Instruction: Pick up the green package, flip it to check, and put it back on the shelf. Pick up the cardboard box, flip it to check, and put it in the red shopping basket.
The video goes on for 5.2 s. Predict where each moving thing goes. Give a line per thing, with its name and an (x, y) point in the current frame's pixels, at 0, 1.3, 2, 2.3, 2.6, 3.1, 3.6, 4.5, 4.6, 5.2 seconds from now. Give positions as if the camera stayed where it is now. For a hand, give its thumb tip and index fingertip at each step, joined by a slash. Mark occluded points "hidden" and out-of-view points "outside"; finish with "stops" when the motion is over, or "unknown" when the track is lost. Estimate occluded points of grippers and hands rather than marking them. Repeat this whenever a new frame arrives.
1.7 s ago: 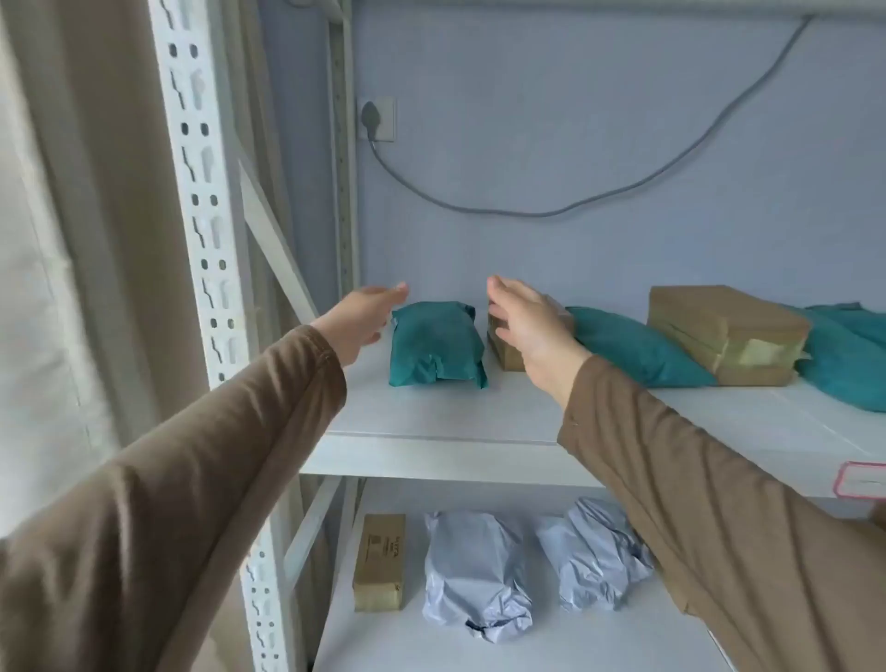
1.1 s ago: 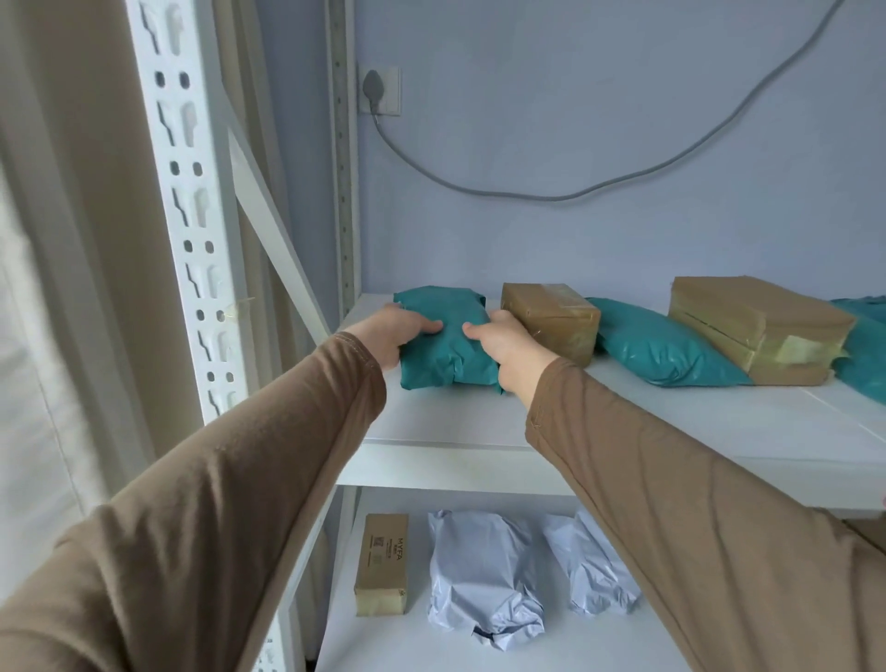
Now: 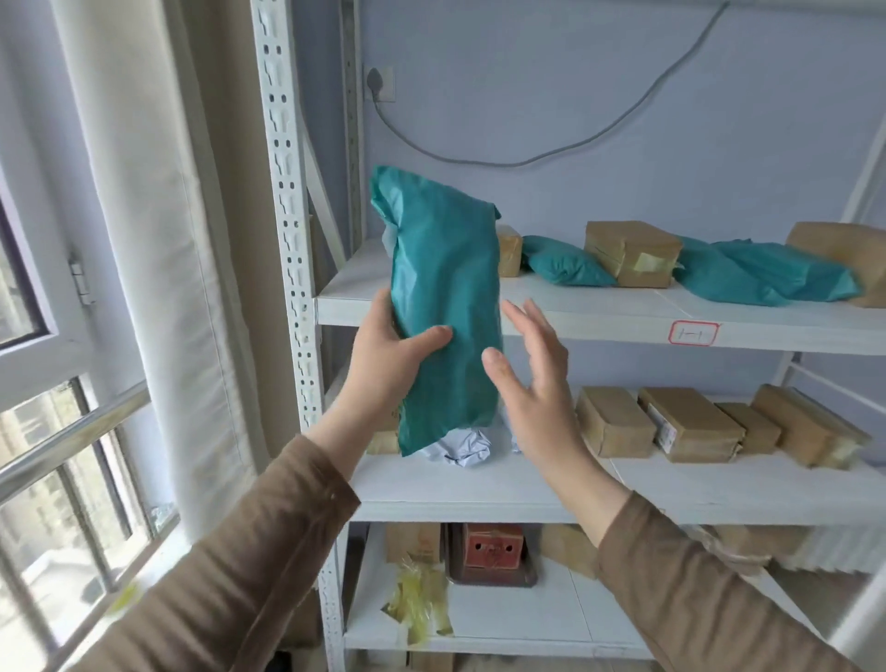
green plastic mailer package: (443, 305) (419, 234) (409, 254) (417, 255) stops
small taped cardboard box: (508, 251) (508, 251) (508, 251) (508, 251) (508, 251) (497, 248) (525, 231) (638, 325) (654, 331) (644, 349)
left hand: (450, 329)/(423, 297) (420, 242)/(412, 238) (403, 260)/(396, 256) (428, 227)/(403, 207) (479, 223)/(453, 213) (494, 228)/(477, 242) (519, 218)/(508, 230) (645, 393)/(584, 303) (627, 401)/(607, 303) (545, 372)/(557, 292)
right hand: (486, 352)/(500, 306) (432, 259)/(443, 245) (422, 255)/(423, 257) (476, 239)/(475, 234) (529, 231)/(530, 229) (518, 232)/(513, 242) (551, 219)/(545, 228) (739, 354)/(695, 356) (765, 332)/(680, 355) (709, 353)/(666, 341)

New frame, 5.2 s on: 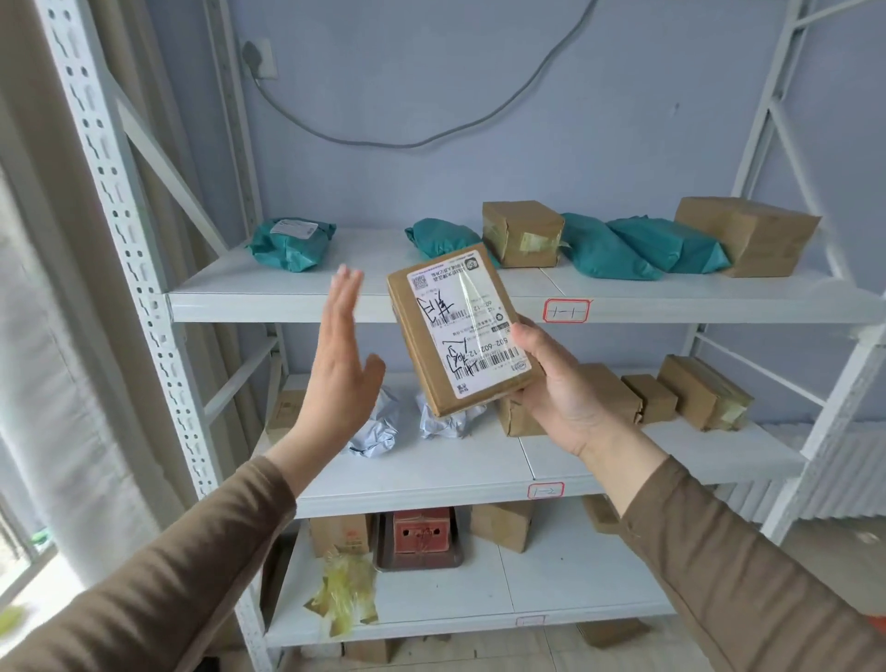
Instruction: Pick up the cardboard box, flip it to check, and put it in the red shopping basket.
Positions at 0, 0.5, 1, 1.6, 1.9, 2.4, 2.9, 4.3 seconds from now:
small taped cardboard box: (464, 330) (476, 333) (486, 306) (654, 358) (813, 405) outside outside outside
left hand: (370, 359)/(364, 275) (429, 332)/(438, 315) (476, 349)/(440, 322) (629, 375)/(604, 343) (785, 411)/(749, 383) outside outside outside
right hand: (509, 331)/(481, 320) (518, 266)/(516, 259) (500, 329)/(510, 301) (708, 373)/(690, 361) (878, 434)/(853, 423) outside outside outside

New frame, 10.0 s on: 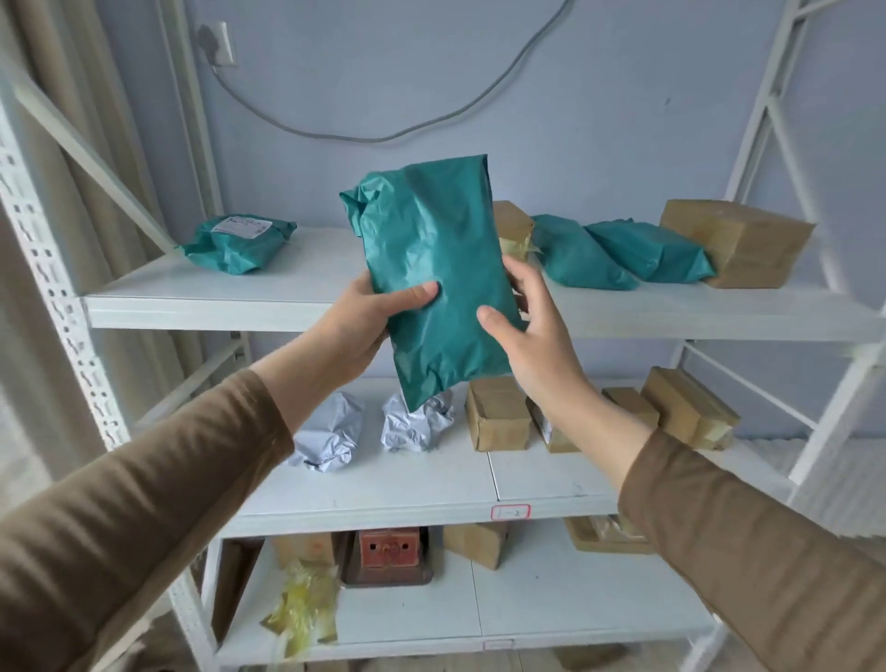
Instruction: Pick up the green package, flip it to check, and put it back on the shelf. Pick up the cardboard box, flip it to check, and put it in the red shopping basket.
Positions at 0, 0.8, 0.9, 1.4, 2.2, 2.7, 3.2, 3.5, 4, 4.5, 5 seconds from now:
green plastic mailer package: (436, 274) (484, 391) (481, 383) (439, 317) (394, 245) stops
larger cardboard box with yellowish tape: (514, 229) (514, 229) (514, 229) (514, 229) (514, 229) (514, 229) (514, 229) (514, 229) (492, 235) (553, 216) (639, 302)
left hand: (434, 287)/(430, 268) (393, 364)/(413, 305) (383, 358)/(372, 305) (427, 333)/(409, 312) (382, 246)/(363, 232) (391, 221)/(366, 204) (482, 211)/(456, 204) (477, 208)/(451, 220) (482, 212)/(474, 227) (539, 224)/(524, 218) (621, 329)/(556, 315)
right hand: (482, 304)/(495, 261) (514, 422)/(500, 391) (514, 416)/(504, 383) (477, 325)/(490, 305) (417, 253)/(431, 237) (454, 237)/(442, 223) (539, 225)/(550, 217) (531, 207)/(543, 211) (517, 212)/(518, 226) (587, 216)/(583, 219) (721, 359)/(714, 326)

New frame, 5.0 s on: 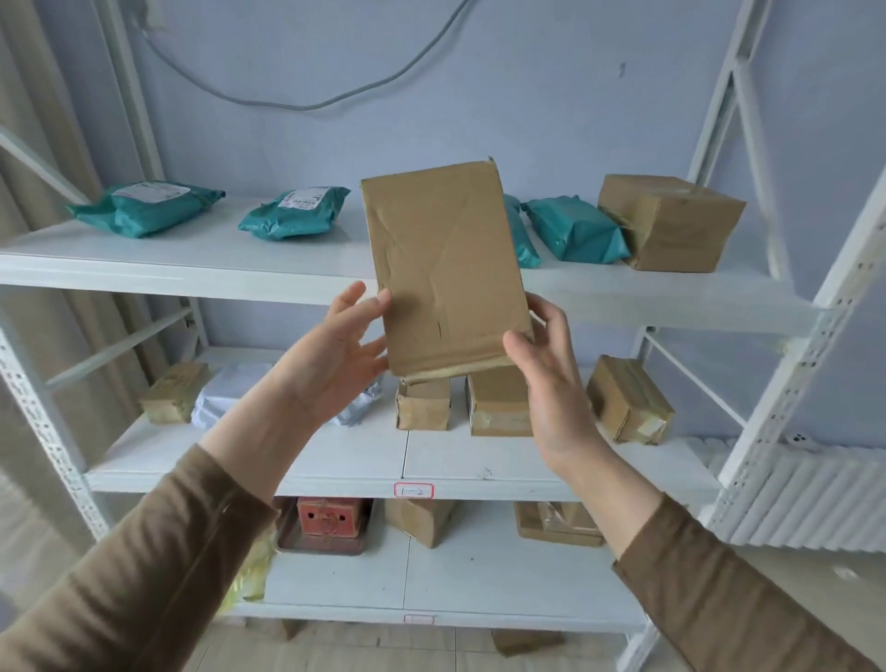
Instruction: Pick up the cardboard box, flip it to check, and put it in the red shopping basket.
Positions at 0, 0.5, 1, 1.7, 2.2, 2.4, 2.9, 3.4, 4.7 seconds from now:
larger cardboard box with yellowish tape: (446, 270) (486, 362) (483, 354) (483, 372) (625, 395) (723, 438) outside outside outside
left hand: (390, 296)/(378, 283) (431, 412)/(414, 299) (389, 374)/(402, 299) (459, 373)/(463, 321) (597, 402)/(592, 380) (689, 439)/(679, 418) outside outside outside
right hand: (505, 334)/(513, 299) (600, 327)/(520, 343) (533, 358)/(513, 347) (581, 336)/(590, 303) (668, 419)/(670, 383) (772, 462)/(768, 434) outside outside outside

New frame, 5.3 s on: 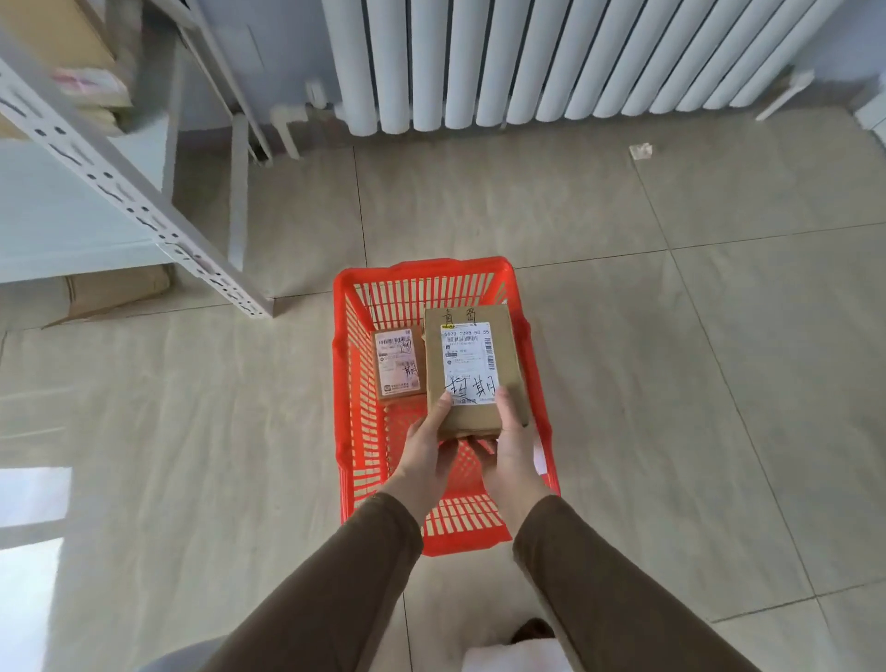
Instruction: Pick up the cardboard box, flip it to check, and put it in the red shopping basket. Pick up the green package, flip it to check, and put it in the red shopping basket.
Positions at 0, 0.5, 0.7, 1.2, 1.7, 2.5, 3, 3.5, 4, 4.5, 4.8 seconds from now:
larger cardboard box with yellowish tape: (473, 367) (460, 357) (459, 356) (457, 363) (444, 365) (444, 365) hidden hidden hidden hidden hidden
left hand: (461, 396)/(450, 410) (456, 386)/(461, 389) (451, 385)/(457, 387) (450, 388)/(445, 393) (436, 402)/(440, 410) unknown
right hand: (491, 384)/(492, 397) (489, 374)/(471, 380) (483, 371)/(467, 379) (478, 378)/(461, 388) (486, 382)/(467, 391) unknown

